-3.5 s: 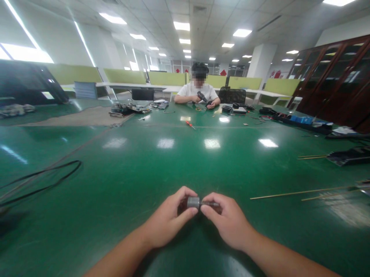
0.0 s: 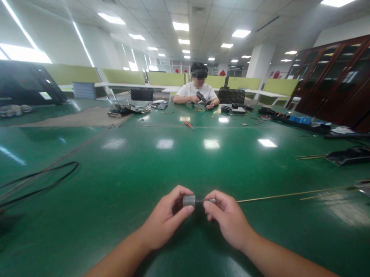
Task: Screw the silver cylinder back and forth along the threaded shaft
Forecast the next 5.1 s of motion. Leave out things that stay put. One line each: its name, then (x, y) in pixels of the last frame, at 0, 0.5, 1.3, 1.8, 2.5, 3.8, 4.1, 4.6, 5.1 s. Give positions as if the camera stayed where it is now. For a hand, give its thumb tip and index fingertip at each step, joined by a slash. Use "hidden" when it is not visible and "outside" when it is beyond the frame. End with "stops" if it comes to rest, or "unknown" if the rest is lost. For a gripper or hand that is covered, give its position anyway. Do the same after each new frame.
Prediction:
silver cylinder on dark threaded shaft: (194, 201) (193, 200) (193, 200) (193, 200) (194, 198) (187, 219) (186, 219) (185, 219) (184, 214)
left hand: (192, 206)/(193, 199) (192, 205)/(193, 199) (192, 205)/(193, 199) (192, 205)/(193, 199) (192, 205)/(193, 196) (185, 226)/(186, 218) (185, 225)/(186, 219) (184, 223)/(185, 216) (184, 218)/(185, 212)
right hand: (204, 202)/(205, 207) (204, 202)/(205, 207) (205, 202)/(206, 208) (205, 202)/(206, 208) (208, 200)/(208, 206) (206, 225)/(204, 224) (205, 224)/(204, 225) (206, 222)/(205, 223) (207, 221)/(206, 222)

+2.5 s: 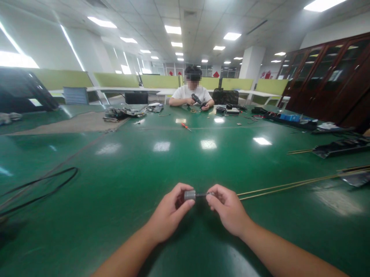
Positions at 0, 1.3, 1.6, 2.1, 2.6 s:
silver cylinder on dark threaded shaft: (194, 195) (189, 213) (188, 214) (186, 214) (186, 209)
left hand: (193, 200)/(193, 193) (187, 219)/(188, 213) (187, 218)/(188, 213) (186, 217)/(187, 211) (185, 213)/(186, 208)
right hand: (207, 195)/(207, 201) (206, 217)/(204, 217) (205, 216)/(205, 218) (206, 215)/(205, 216) (207, 214)/(206, 215)

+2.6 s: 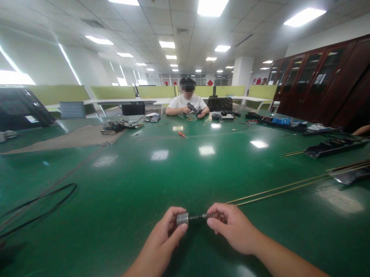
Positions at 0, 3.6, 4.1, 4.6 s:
silver cylinder on dark threaded shaft: (187, 219) hidden hidden (178, 233)
right hand: (208, 222)/(207, 223) (205, 260)/(197, 248) (205, 262)/(197, 249) (219, 235)/(205, 211)

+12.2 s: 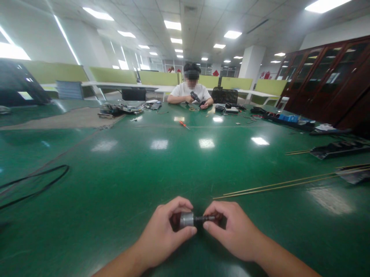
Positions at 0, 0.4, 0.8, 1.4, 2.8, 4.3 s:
left hand: (195, 230)/(193, 215) (195, 229)/(192, 214) (196, 228)/(192, 217) (195, 227)/(191, 217) (195, 224)/(189, 215) (194, 221)/(189, 213)
right hand: (207, 225)/(205, 225) (207, 225)/(205, 224) (207, 224)/(206, 225) (208, 223)/(207, 224) (211, 220)/(209, 219) (215, 216)/(213, 216)

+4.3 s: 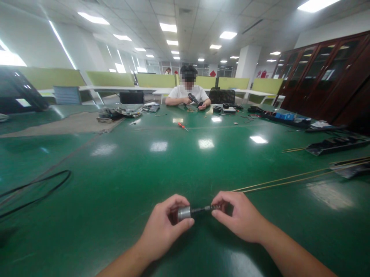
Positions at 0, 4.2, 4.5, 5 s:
silver cylinder on dark threaded shaft: (189, 212) (121, 269) (200, 233) (200, 230)
left hand: (195, 219)/(190, 211) (130, 271)/(130, 249) (198, 243)/(203, 228) (197, 241)/(201, 224)
right hand: (215, 214)/(213, 213) (217, 246)/(202, 223) (210, 264)/(200, 211) (209, 249)/(203, 226)

